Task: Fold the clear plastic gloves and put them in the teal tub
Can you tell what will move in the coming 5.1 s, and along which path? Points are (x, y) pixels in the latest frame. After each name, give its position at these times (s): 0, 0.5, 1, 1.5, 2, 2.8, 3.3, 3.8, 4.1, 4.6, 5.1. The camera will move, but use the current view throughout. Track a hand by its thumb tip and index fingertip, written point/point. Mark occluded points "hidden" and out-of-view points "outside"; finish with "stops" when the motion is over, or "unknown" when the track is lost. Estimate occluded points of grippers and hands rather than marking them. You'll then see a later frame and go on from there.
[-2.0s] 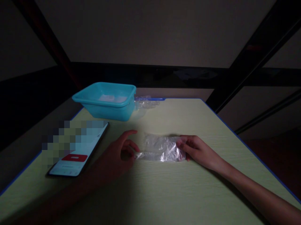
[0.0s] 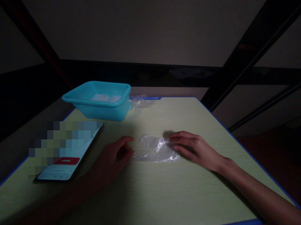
clear plastic glove: (156, 149) (154, 149) (153, 150) (167, 155) (160, 151) (160, 149) (160, 149) (160, 148) (160, 149) (162, 153) (163, 163)
left hand: (133, 150)/(134, 144) (132, 149)/(134, 147) (131, 151)/(135, 149) (171, 169)/(169, 141) (158, 167)/(154, 142) (152, 167)/(150, 142) (152, 167)/(149, 142) (151, 167)/(150, 142) (150, 166)/(150, 141) (150, 167)/(154, 145) (158, 170)/(163, 163)
right hand: (175, 148)/(167, 145) (176, 183)/(160, 146) (177, 185)/(157, 160) (179, 188)/(164, 143) (177, 189)/(163, 144) (175, 164)/(172, 164) (177, 159)/(180, 163) (183, 157)/(178, 160) (185, 155)/(177, 158) (185, 162)/(182, 169) (176, 183)/(177, 186)

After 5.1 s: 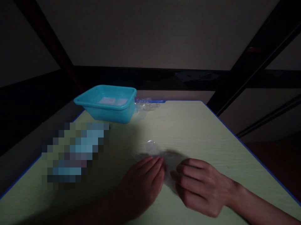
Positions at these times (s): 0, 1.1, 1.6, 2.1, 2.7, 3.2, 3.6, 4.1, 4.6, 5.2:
clear plastic glove: (167, 167) (164, 180) (165, 182) (165, 174) (160, 164) (159, 164) (159, 163) (162, 161) (162, 161) (157, 158)
left hand: (162, 174)/(167, 168) (154, 186)/(160, 179) (154, 194)/(162, 185) (144, 183)/(156, 163) (146, 179)/(150, 155) (145, 174)/(152, 156) (145, 176)/(161, 166) (152, 194)/(166, 172) (155, 206)/(167, 174) (156, 203)/(169, 174)
right hand: (180, 189)/(181, 192) (178, 188)/(182, 189) (180, 193)/(184, 197) (180, 175)/(176, 180) (168, 160)/(169, 160) (165, 156)/(166, 159) (164, 154)/(164, 155) (164, 155)/(163, 155) (165, 157)/(160, 152) (156, 200)/(150, 155)

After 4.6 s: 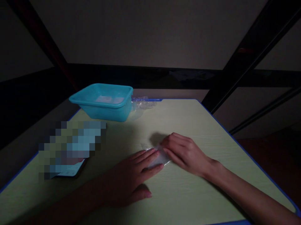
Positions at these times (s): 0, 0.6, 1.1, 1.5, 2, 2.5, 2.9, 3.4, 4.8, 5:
clear plastic glove: (159, 157) (154, 154) (152, 156) (156, 156) stops
left hand: (152, 199)/(164, 168) (153, 196)/(165, 168) (150, 194)/(165, 168) (152, 203)/(163, 164) (147, 167)/(152, 169) (146, 167)/(151, 170) (146, 171)/(152, 166) (148, 163)/(153, 162) (147, 155)/(151, 150) (147, 156)/(151, 148)
right hand: (162, 152)/(157, 148) (154, 193)/(147, 151) (158, 187)/(152, 148) (163, 187)/(153, 144) (163, 167)/(166, 170) (165, 166)/(166, 168) (166, 162)/(161, 161) (165, 155)/(161, 157) (159, 156)/(162, 154) (160, 162)/(156, 150)

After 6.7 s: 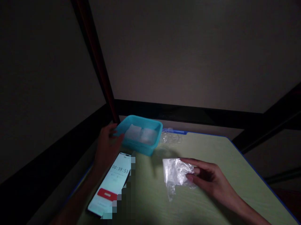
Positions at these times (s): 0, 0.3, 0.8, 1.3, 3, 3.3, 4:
clear plastic glove: (178, 173) (182, 172) (219, 193) (210, 178) (175, 166) (175, 164) (174, 167)
teal plastic tub: (139, 134) (139, 134) (154, 131) (184, 158) (185, 164) stops
left hand: (126, 136)/(122, 129) (125, 126)/(122, 126) (133, 131)/(129, 131) (159, 154)/(154, 157) (162, 163)/(166, 168) (164, 163)/(162, 170) (165, 166)/(159, 171)
right hand: (185, 177)/(178, 162) (189, 177)/(182, 161) (224, 194)/(216, 172) (215, 179)/(206, 162) (175, 159)/(166, 152) (180, 157)/(171, 151) (173, 158)/(166, 157)

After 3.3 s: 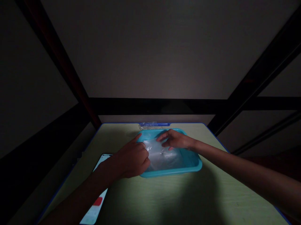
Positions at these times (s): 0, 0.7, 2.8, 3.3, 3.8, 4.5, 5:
clear plastic glove: (157, 155) (156, 158) (116, 130) stops
teal plastic tub: (168, 153) (167, 152) (167, 152) (165, 154) (127, 119) (118, 132) (117, 133)
clear plastic glove: (150, 126) (150, 126) (150, 126) (150, 126) (150, 126) (150, 126) (151, 137)
left hand: (147, 156)/(147, 163) (148, 158)/(144, 165) (151, 164)/(155, 162) (146, 163)/(143, 147) (105, 123)/(103, 116) (99, 135)/(100, 130) (96, 134)/(89, 124)
right hand: (163, 147)/(155, 143) (156, 150)/(150, 150) (193, 150)/(189, 145) (193, 155)/(193, 152) (157, 121)/(161, 116) (138, 131)/(141, 128) (161, 127)/(162, 125)

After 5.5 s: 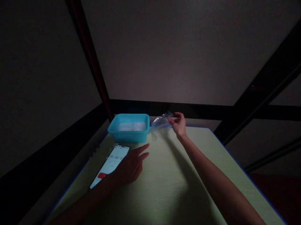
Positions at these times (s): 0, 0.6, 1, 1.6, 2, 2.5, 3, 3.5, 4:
clear plastic glove: (162, 122) (170, 166) (166, 175) (179, 199) (171, 178) (170, 178) (171, 175) (169, 181) (170, 174)
left hand: (140, 163)/(150, 156) (162, 161)/(168, 158) (163, 164)/(171, 162) (164, 171)/(176, 174) (161, 161)/(152, 147) (169, 179)/(164, 156) (165, 174)/(156, 150) (164, 170)/(163, 157) (163, 165)/(155, 149)
right hand: (169, 117)/(172, 112) (167, 188)/(163, 188) (182, 177)/(177, 176) (182, 189)/(175, 157) (182, 164)/(188, 151) (183, 159)/(190, 149) (193, 154)/(198, 146) (196, 165)/(187, 150) (202, 190)/(184, 166)

